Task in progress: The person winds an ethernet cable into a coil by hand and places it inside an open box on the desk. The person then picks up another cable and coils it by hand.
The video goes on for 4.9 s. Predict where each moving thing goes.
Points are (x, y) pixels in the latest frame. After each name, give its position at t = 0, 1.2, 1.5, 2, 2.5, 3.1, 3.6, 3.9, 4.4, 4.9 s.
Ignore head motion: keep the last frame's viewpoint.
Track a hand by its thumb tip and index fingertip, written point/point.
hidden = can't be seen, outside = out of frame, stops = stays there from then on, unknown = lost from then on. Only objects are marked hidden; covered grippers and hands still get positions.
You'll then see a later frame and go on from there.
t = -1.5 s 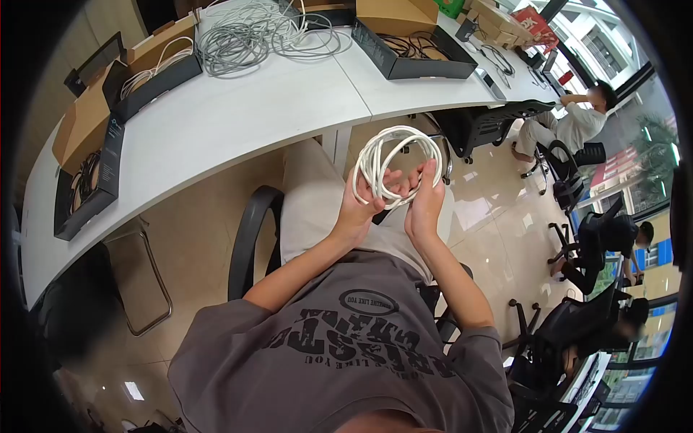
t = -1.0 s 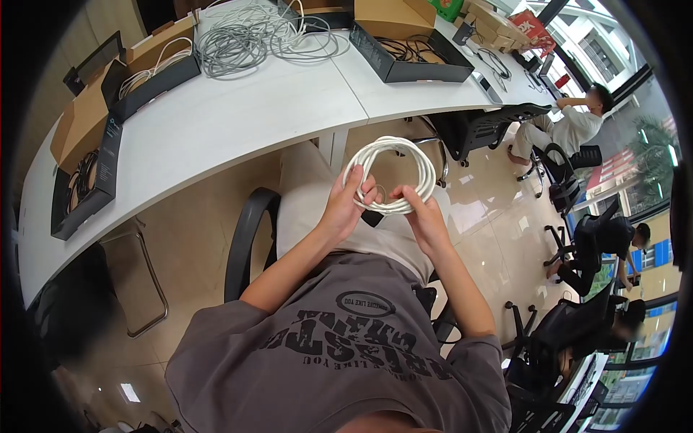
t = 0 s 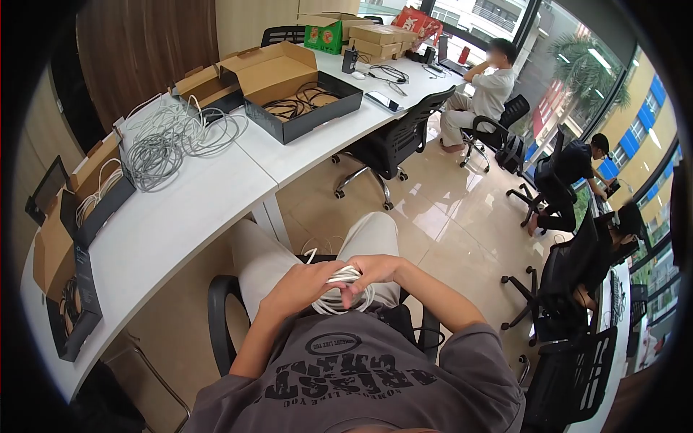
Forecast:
long white ethernet cable coil: (344, 288) (324, 277) (322, 250) (321, 226) (306, 240) (328, 267) (345, 293) (340, 276) (338, 251) (313, 234)
left hand: (342, 284)/(344, 264) (319, 292)/(322, 261) (322, 280)/(297, 234) (306, 255)/(308, 230) (270, 230)/(293, 230) (318, 254)/(317, 249) (341, 301)/(341, 284) (330, 307)/(327, 238) (302, 259)/(308, 240) (281, 251)/(308, 222)
right hand: (351, 295)/(342, 293) (339, 304)/(323, 281) (335, 267)/(330, 257) (356, 226)/(342, 231) (330, 233)/(331, 252) (358, 279)/(332, 234) (349, 305)/(347, 308) (351, 288)/(349, 286) (352, 271)/(351, 267) (336, 226)/(336, 243)

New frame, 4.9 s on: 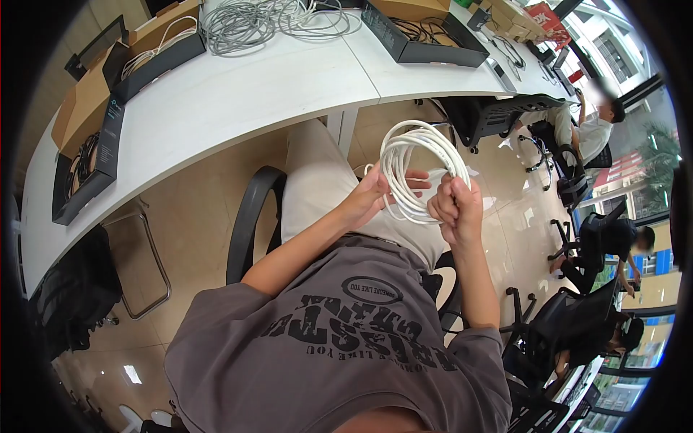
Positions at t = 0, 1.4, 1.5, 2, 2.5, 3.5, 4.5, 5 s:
long white ethernet cable coil: (422, 171) (419, 201) (417, 204) (414, 203) (432, 195) (449, 176) (411, 185) (411, 217)
left hand: (380, 173)/(411, 154) (408, 200)/(412, 182) (408, 210)/(413, 194) (401, 211)/(413, 168) (389, 188)/(403, 159) (392, 162)/(413, 165) (405, 179)/(401, 174) (408, 238)/(410, 202)
right hand: (456, 177)/(445, 193) (424, 231)/(423, 173) (424, 228)/(417, 184) (433, 216)/(426, 208) (464, 207)/(457, 201) (512, 174)/(478, 185) (441, 221)/(444, 159) (409, 232)/(412, 226)

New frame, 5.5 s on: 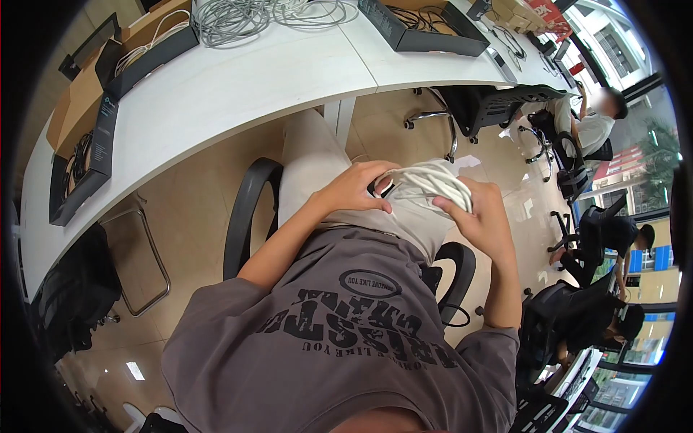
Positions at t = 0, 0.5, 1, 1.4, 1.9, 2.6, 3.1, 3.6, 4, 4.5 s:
long white ethernet cable coil: (429, 188) (427, 172) (498, 152) (464, 148) (419, 157) (417, 167) (416, 218) (410, 208) (448, 184) (439, 167)
left hand: (392, 214)/(403, 169) (411, 203)/(394, 136) (408, 195)/(404, 151) (406, 179)/(425, 173) (395, 168)/(417, 173) (406, 177)/(402, 168) (400, 216)/(409, 200) (401, 210)/(419, 183) (391, 172)/(396, 162) (390, 148)/(422, 155)
right hand: (434, 204)/(441, 195) (449, 180)/(442, 178) (529, 179)/(512, 169) (505, 183)/(481, 172) (446, 191)/(423, 186) (445, 200)/(468, 156) (421, 251)/(416, 209) (405, 228)/(404, 216) (466, 198)/(460, 202) (474, 172)/(463, 188)

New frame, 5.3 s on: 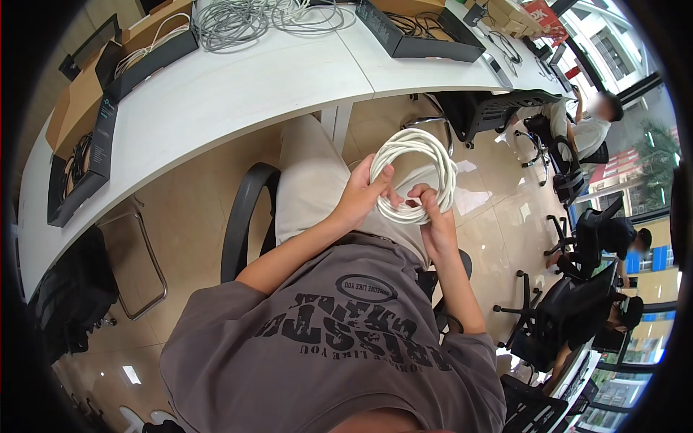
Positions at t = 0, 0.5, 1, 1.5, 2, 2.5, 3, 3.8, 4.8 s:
long white ethernet cable coil: (413, 175) (413, 229) (413, 204) (422, 188) (405, 175) (405, 201) (414, 214) (458, 176) (392, 157)
left hand: (391, 165)/(396, 168) (409, 227)/(409, 207) (396, 223)/(411, 176) (399, 206)/(405, 150) (382, 167)/(390, 156) (386, 200)/(398, 177) (404, 226)/(425, 171) (397, 185)/(405, 141) (369, 147)/(375, 149)
right hand: (431, 194)/(424, 201) (436, 247)/(415, 219) (423, 220)/(420, 218) (454, 203)/(435, 196) (446, 185)/(418, 185) (459, 252)/(424, 184) (406, 234)/(406, 220) (507, 180)/(496, 192) (470, 201)/(416, 169)

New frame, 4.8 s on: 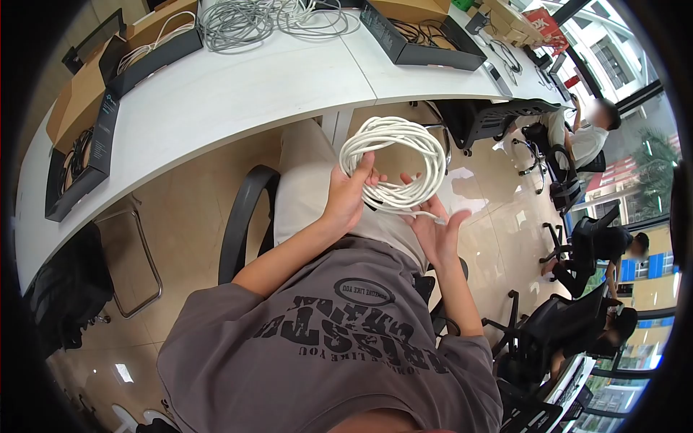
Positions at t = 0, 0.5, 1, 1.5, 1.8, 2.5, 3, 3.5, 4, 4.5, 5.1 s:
long white ethernet cable coil: (393, 163) (399, 164) (320, 97) (192, 56) (164, 25) (178, 50) (171, 51) (172, 32) (169, 37) (164, 48) (168, 31)
left hand: (371, 153)/(377, 155) (375, 155)/(382, 157) (284, 88)/(287, 89) (164, 46)/(158, 47) (145, 22)/(127, 17) (163, 30)/(145, 47) (158, 24)/(150, 40) (180, 6)/(176, 0) (185, 26)/(177, 12) (184, 48)/(191, 25) outside
right hand: (469, 208)/(416, 176) (432, 186)/(418, 173) (372, 73)/(340, 71) (198, 21)/(201, 32) (166, 1)/outside (181, 34)/(187, 19) (172, 7)/outside (273, 9)/outside (284, 46)/(284, 31) (283, 45)/(283, 30) (291, 37)/(292, 20)

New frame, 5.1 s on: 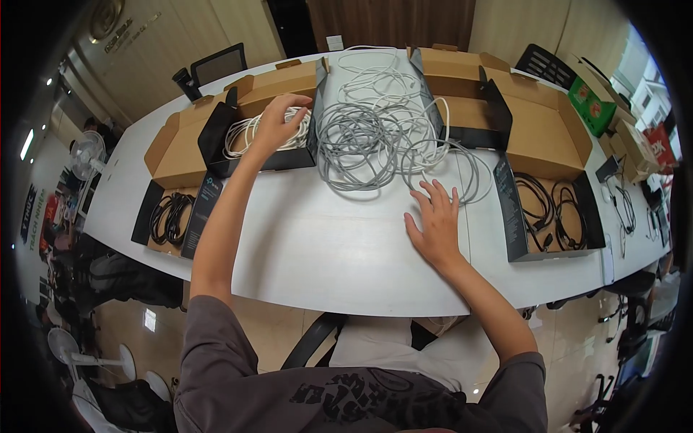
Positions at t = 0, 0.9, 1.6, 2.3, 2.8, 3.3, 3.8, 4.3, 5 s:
short white ethernet cable: (427, 143) (427, 143) (427, 143) (444, 173) (555, 209) (606, 289) hidden outside (515, 398)
gray ethernet cable: (444, 173) (439, 256) (366, 261) stops
left hand: (306, 111)/(308, 101) (384, 187)/(393, 168) (387, 204)/(387, 187) (362, 185)/(375, 173) (359, 179)/(377, 163) (362, 179)/(375, 169) (377, 185)/(379, 178) (430, 415)/(459, 400) (423, 370)/(430, 368)
right hand: (410, 217)/(416, 193) (425, 300)/(421, 288) (394, 221)/(400, 203) (452, 195)/(456, 188) (644, 234)/(647, 221) unknown

